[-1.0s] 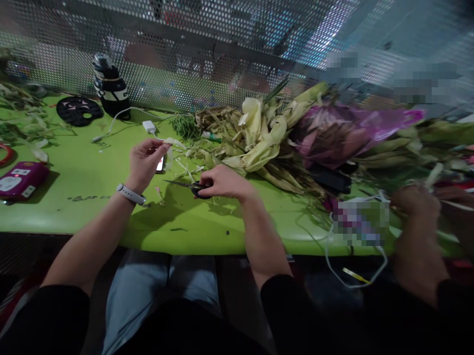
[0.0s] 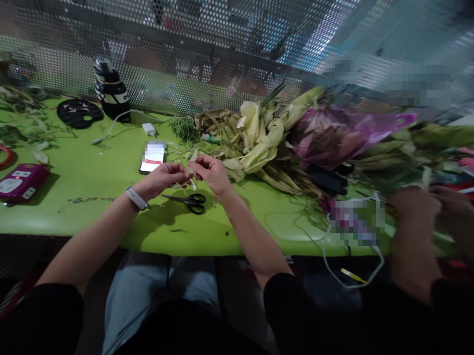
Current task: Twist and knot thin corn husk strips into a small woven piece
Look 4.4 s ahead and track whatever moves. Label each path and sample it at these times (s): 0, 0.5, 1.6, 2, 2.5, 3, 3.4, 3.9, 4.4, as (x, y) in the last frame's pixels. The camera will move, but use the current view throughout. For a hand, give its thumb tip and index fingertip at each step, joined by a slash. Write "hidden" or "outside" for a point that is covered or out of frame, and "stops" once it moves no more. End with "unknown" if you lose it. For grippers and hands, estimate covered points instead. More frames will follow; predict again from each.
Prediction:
thin pale corn husk strip: (190, 170) (195, 172) (188, 171) (178, 160) stops
left hand: (191, 177)/(189, 178) (194, 194)/(191, 192) (190, 174)/(187, 178) (182, 164)/(179, 167) (182, 164)/(179, 166) (182, 159)/(179, 164) stops
right hand: (187, 162)/(192, 168) (195, 157)/(201, 162) (189, 160)/(192, 162) (184, 178)/(175, 172) (179, 174)/(177, 174) (182, 169)/(183, 171) (184, 167)/(183, 168) (182, 170)/(181, 170) (181, 171)/(183, 174)

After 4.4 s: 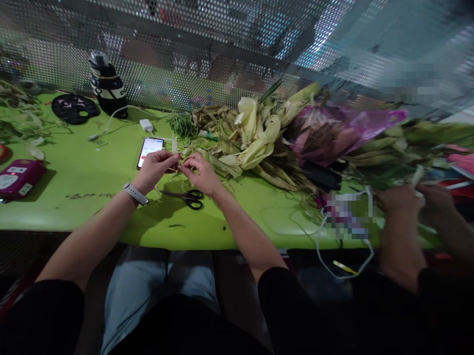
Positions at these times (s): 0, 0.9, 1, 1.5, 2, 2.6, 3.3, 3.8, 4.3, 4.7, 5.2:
thin pale corn husk strip: (176, 156) (182, 168) (183, 165) (182, 169) (182, 165) (181, 166) (181, 166) (182, 163) stops
left hand: (183, 157)/(180, 161) (183, 166)/(183, 157) (181, 164)/(182, 156) (179, 167)/(182, 163) (181, 170)/(180, 165) stops
right hand: (178, 167)/(180, 171) (186, 166)/(188, 172) (187, 164)/(189, 169) (190, 167)/(188, 170) (194, 162)/(185, 158) (184, 177)/(184, 171) (183, 176)/(183, 174) (184, 167)/(186, 167) (183, 166)/(186, 167) (182, 168)/(185, 166) (189, 162)/(190, 165)

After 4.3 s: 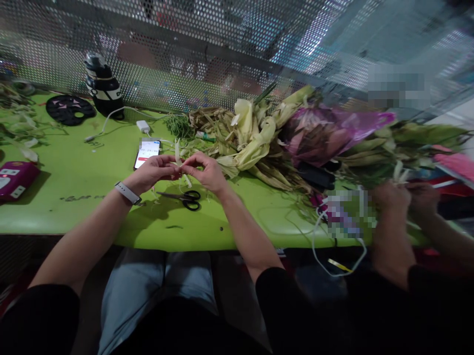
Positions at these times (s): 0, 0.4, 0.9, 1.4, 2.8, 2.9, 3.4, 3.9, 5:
thin pale corn husk strip: (179, 164) (181, 167) (182, 165) (180, 167) (188, 175) (189, 176) (187, 183) stops
left hand: (180, 170)/(180, 163) (181, 172)/(183, 161) (180, 172)/(180, 159) (183, 180)/(182, 174) (183, 176)/(184, 171) (183, 178)/(184, 175) (184, 184)/(183, 184) (184, 180)/(183, 179) (186, 175)/(186, 177)
right hand: (180, 167)/(183, 168) (179, 169)/(182, 167) (185, 163)/(187, 166) (180, 167)/(182, 154) (193, 173)/(189, 169) (195, 178)/(190, 175) (192, 188)/(186, 185) (192, 186)/(188, 186) (192, 181)/(191, 182)

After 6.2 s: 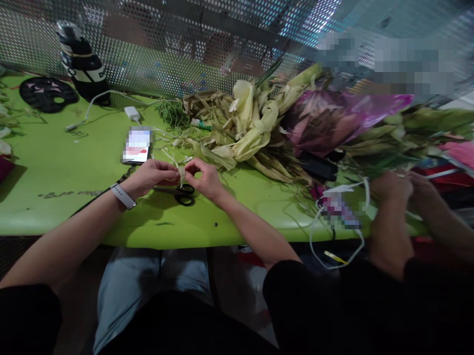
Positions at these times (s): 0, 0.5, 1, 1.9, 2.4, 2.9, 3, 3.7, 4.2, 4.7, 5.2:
right hand: (183, 174)/(185, 173) (182, 176)/(181, 166) (190, 164)/(189, 157) (182, 177)/(179, 175) (181, 176)/(180, 174) (182, 172)/(182, 174) stops

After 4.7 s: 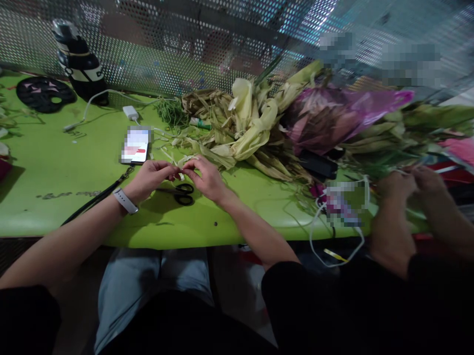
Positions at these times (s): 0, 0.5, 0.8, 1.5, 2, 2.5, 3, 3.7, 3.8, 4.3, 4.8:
left hand: (179, 170)/(179, 176) (181, 177)/(182, 175) (181, 178)/(182, 177) (183, 181)/(183, 180) (177, 167)/(177, 169) (176, 163)/(176, 168) (179, 167)/(179, 172) stops
right hand: (182, 171)/(183, 172) (181, 171)/(183, 172) (180, 172)/(183, 169) (182, 175)/(185, 171) (190, 162)/(192, 162) (184, 170)/(179, 166) (183, 172)/(179, 168) (182, 173)/(180, 172) stops

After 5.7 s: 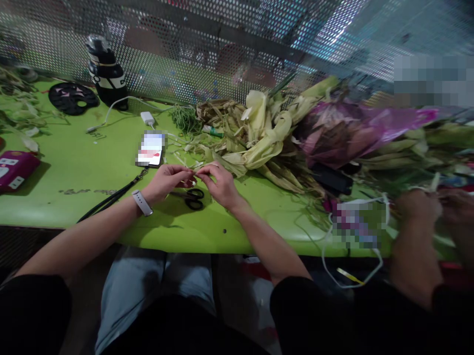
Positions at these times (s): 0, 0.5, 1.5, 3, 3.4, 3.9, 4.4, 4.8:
thin pale corn husk strip: (194, 174) (195, 171) (193, 167) (193, 174) (194, 173) (196, 174) (204, 176) (204, 177)
right hand: (198, 175)/(197, 175) (198, 173)/(197, 174) (197, 176)/(193, 174) (197, 176)/(195, 176) (197, 174)/(196, 174) (198, 172)/(197, 173) (177, 160)/(175, 146) (160, 148)/(157, 136)

